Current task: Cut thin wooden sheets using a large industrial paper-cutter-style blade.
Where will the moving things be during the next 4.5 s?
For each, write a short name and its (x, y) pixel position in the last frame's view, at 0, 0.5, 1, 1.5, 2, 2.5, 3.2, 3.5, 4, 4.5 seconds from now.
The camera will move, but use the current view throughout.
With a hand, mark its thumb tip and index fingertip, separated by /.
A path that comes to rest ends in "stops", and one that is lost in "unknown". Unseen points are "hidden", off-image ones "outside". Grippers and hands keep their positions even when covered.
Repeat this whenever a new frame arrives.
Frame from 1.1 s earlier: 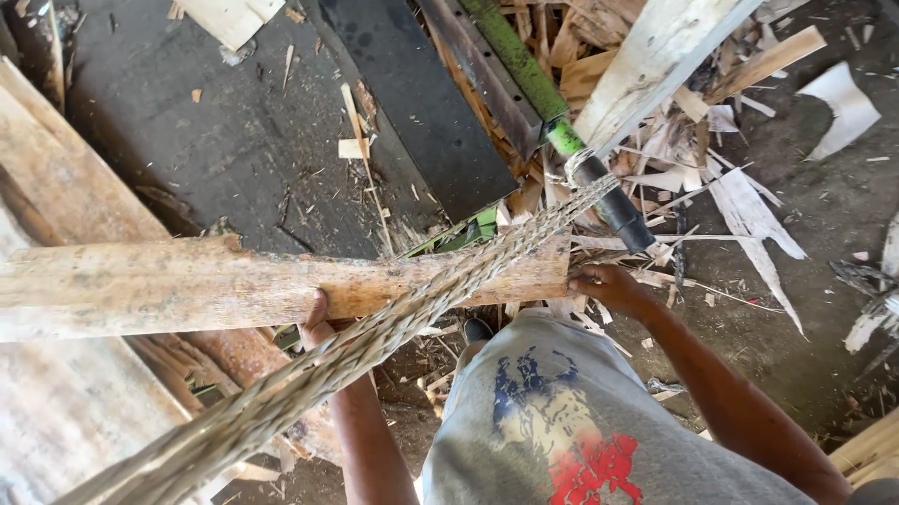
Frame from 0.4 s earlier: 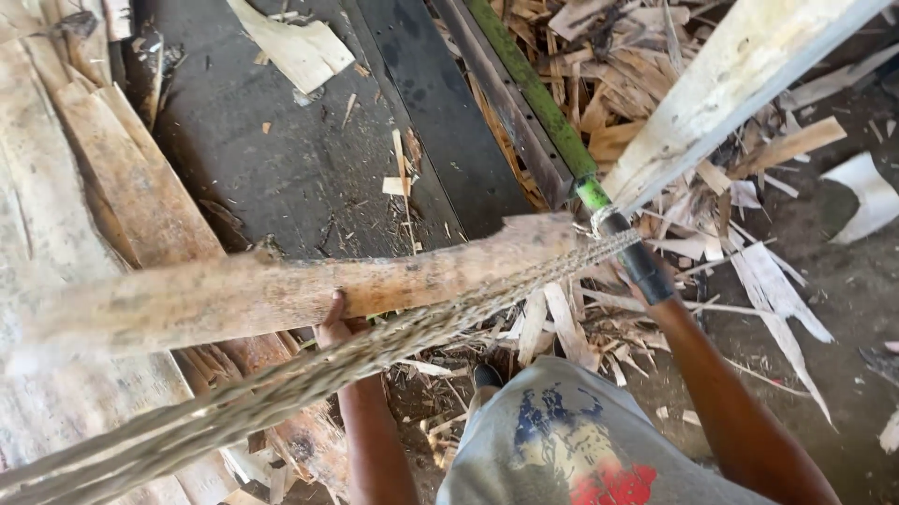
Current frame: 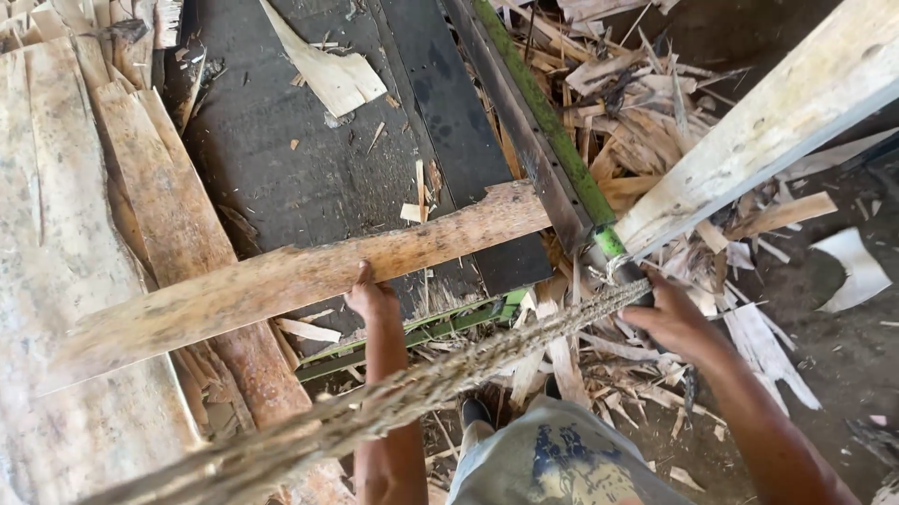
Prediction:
notched thin wooden strip: (309, 278) (351, 251) (344, 260) (366, 289) (369, 330) (170, 390) outside stops
green cutter blade arm with black handle: (537, 126) (522, 125) (496, 114) (545, 112) (512, 96) stops
long brown stained wooden strip: (183, 238) (183, 238) (183, 238) (183, 238) (183, 238) (183, 238) (183, 238) (185, 297) (204, 311) (314, 258)
left hand: (363, 262)/(361, 268) (397, 238)/(394, 241) (399, 241)/(398, 246) (395, 299)/(397, 296) (383, 380)/(380, 372) outside/(73, 489) outside outside/(265, 485) (265, 476)/(272, 470) (315, 310)/(294, 303)
right hand: (617, 314)/(620, 276) (617, 317)/(631, 274) (591, 334)/(596, 299) (647, 295)/(638, 279) (546, 372)/(540, 363) (370, 383)/(367, 369) (173, 468)/(173, 443) (313, 434)/(332, 402) (264, 421)/(288, 380) (438, 380)/(434, 347)

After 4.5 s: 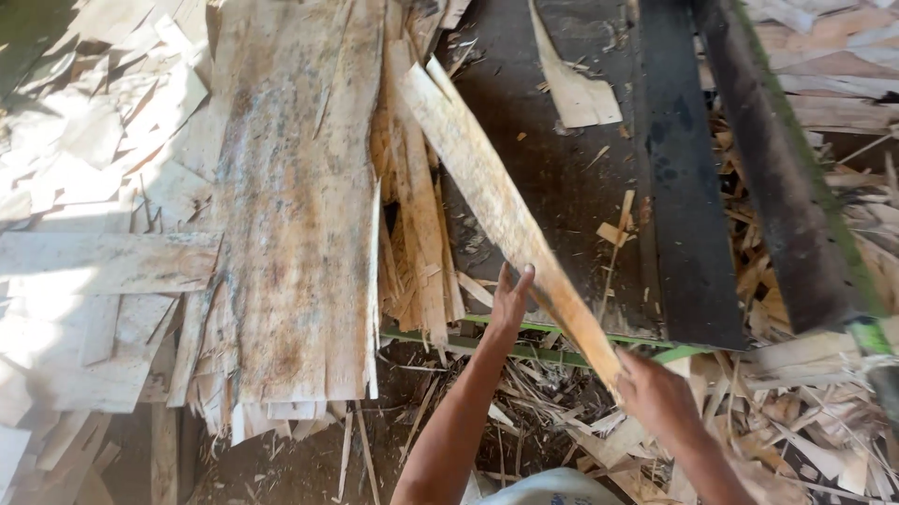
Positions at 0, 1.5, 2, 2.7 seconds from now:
green cutter blade arm with black handle: (787, 168) (787, 168) (869, 162) (841, 154)
long brown stained wooden strip: (513, 231) (657, 205) (655, 225) (672, 208)
left hand: (532, 271)/(501, 260) (674, 297)/(652, 264) (676, 291)/(660, 256) (684, 286)/(662, 252)
right hand: (617, 377)/(617, 347) (708, 354)/(742, 335) (881, 397)/(851, 358) (853, 392)/(864, 350)

